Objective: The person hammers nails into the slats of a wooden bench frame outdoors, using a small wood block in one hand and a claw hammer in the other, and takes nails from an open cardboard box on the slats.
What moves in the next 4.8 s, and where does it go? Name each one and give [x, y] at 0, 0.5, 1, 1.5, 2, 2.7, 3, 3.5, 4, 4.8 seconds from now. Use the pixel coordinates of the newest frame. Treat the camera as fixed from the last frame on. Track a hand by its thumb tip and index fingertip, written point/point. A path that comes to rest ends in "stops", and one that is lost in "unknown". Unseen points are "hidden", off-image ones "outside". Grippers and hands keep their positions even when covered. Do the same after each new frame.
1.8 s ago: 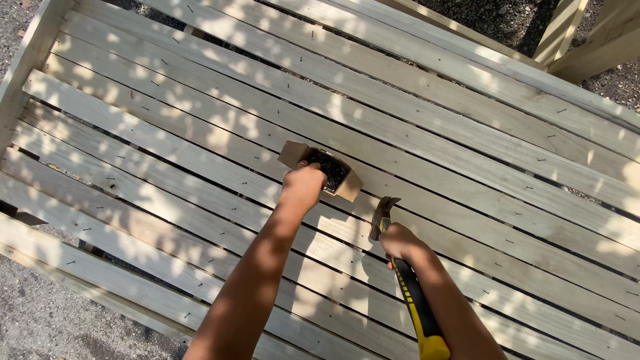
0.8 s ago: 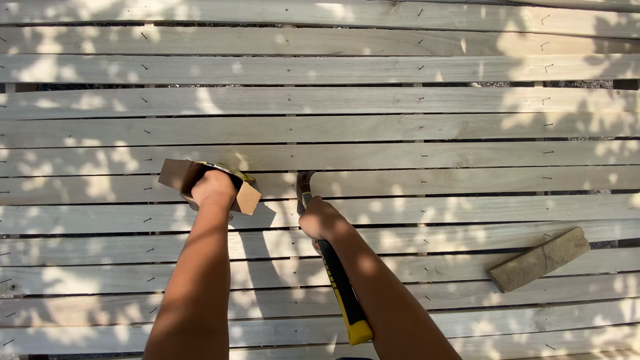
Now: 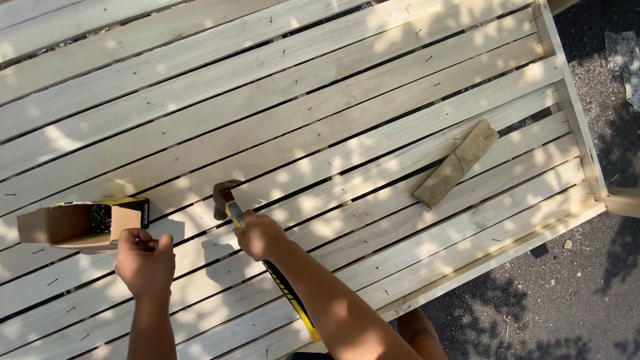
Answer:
yellow and black claw hammer: [264, 258] [458, 289] [527, 273] [524, 273] [526, 269] [515, 264] [524, 270] [504, 268] [494, 259] [485, 259]
small dark nail: [154, 243] [367, 233] [474, 214] [468, 218] [476, 216] [471, 218] [478, 218] [478, 218] hidden hidden
left hand: [164, 236]/[153, 240] [363, 233]/[363, 229] [475, 218]/[473, 214] [465, 218]/[467, 217] [468, 217]/[477, 198] [465, 221]/[467, 203] [457, 205]/[454, 185] [454, 208]/[462, 186] [456, 208]/[461, 186] [412, 246]/[407, 228]
right hand: [235, 229]/[247, 224] [447, 267]/[443, 270] [524, 254]/[513, 251] [520, 257]/[508, 253] [520, 260]/[515, 263] [506, 255]/[505, 258] [514, 267]/[507, 266] [492, 264]/[491, 261] [485, 256]/[484, 261] [471, 257]/[472, 256]

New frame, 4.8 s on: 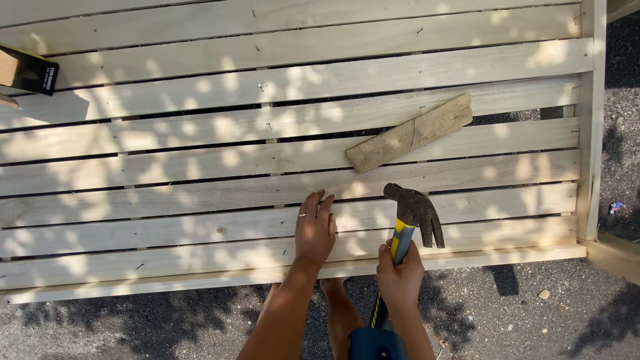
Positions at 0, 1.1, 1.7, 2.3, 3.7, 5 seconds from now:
yellow and black claw hammer: [397, 252] [428, 315] [497, 325] [510, 329] outside [477, 350]
small wood block: [410, 132] [390, 210] [432, 192] [414, 246] [425, 267] [423, 264]
left hand: [333, 215]/[332, 194] [386, 265]/[368, 207] [425, 215]/[428, 177] [418, 252]/[403, 232] [414, 270]/[420, 248] [413, 268]/[421, 244]
right hand: [382, 245]/[385, 245] [421, 293]/[426, 295] [483, 305]/[488, 304] [496, 300]/[501, 300] outside/[459, 351] [470, 359]/[466, 351]

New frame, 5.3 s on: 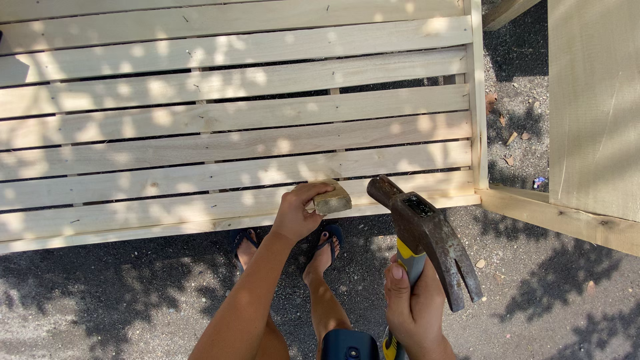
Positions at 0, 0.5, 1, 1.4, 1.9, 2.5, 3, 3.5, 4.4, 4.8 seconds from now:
yellow and black claw hammer: [411, 265] [398, 253] [362, 248] [370, 257] [363, 251] [364, 258] [352, 257] [361, 257] [352, 260] [347, 241]
right hand: [393, 270]/[390, 265] [384, 245]/[388, 238] [368, 228]/[358, 230] [371, 222]/[363, 226] [366, 224]/[360, 230] [354, 242]/[356, 245] [343, 235]/[348, 237] [351, 248]/[356, 242] [343, 240]/[350, 241] [341, 232]/[347, 236]

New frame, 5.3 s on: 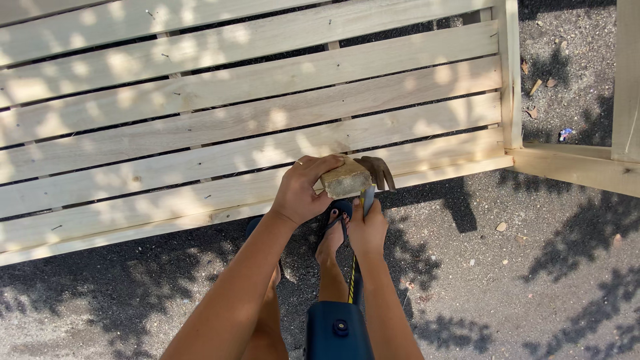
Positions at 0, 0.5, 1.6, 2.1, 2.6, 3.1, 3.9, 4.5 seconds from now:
yellow and black claw hammer: [364, 220] [383, 228] [386, 231] [421, 243] [365, 262] [368, 239] [384, 228] [406, 228]
small wood block: [345, 178] [316, 185] [295, 169] [320, 164] [319, 176] [324, 170] [333, 172] [333, 173]
left hand: [335, 188]/[340, 160] [312, 205]/[320, 172] [304, 180]/[301, 156] [327, 176]/[326, 149] [313, 189]/[326, 158] [323, 185]/[327, 155] [320, 188]/[328, 156] [328, 185]/[329, 157]
right hand: [357, 199]/[361, 208] [379, 205]/[378, 215] [380, 207]/[380, 217] [404, 246]/[404, 238] [356, 269]/[361, 238] [358, 253]/[362, 236] [372, 208]/[377, 208] [389, 218]/[394, 223]

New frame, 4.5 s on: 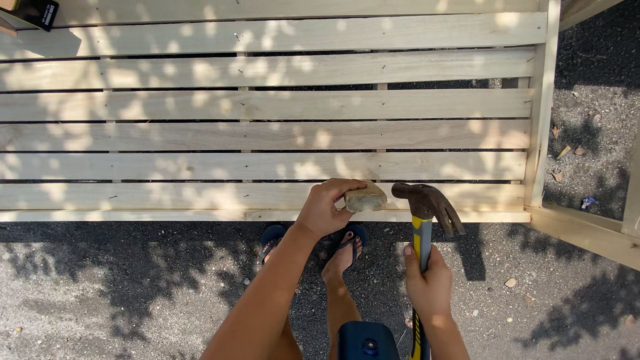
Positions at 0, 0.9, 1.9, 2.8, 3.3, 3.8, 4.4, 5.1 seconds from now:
yellow and black claw hammer: [422, 260] [406, 227] [397, 225] [392, 228] [408, 237] [403, 257] [383, 195] [299, 104]
small wood block: [365, 197] [365, 195] [355, 193] [322, 161] [323, 159] [278, 136] [262, 124] [237, 117]
left hand: [358, 207]/[364, 182] [353, 206]/[363, 181] [348, 205]/[357, 180] [318, 189]/[328, 158] [310, 177]/[324, 150] [312, 147]/[323, 124] [301, 160]/[303, 124] [180, 78]/[161, 49]
right hand: [407, 247]/[411, 253] [392, 221]/[399, 216] [386, 201]/[394, 209] [384, 204]/[392, 212] [401, 210]/[400, 221] [390, 250]/[394, 255] [371, 190]/[372, 195] [285, 85]/[309, 59]

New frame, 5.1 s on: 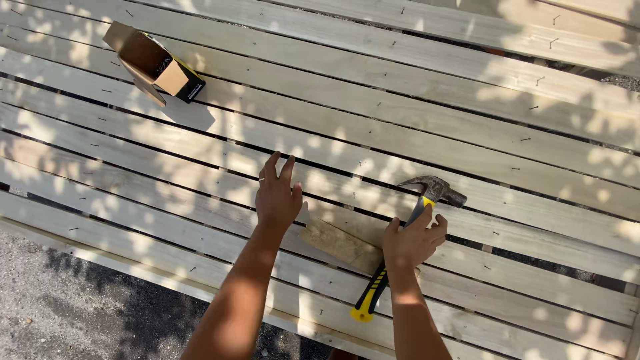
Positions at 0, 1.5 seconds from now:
open cardboard nail box: [156, 66] [425, 227]
left hand: [297, 186]/[290, 157] [438, 280]/[440, 273]
right hand: [391, 216]/[423, 202] [494, 335]/[491, 322]

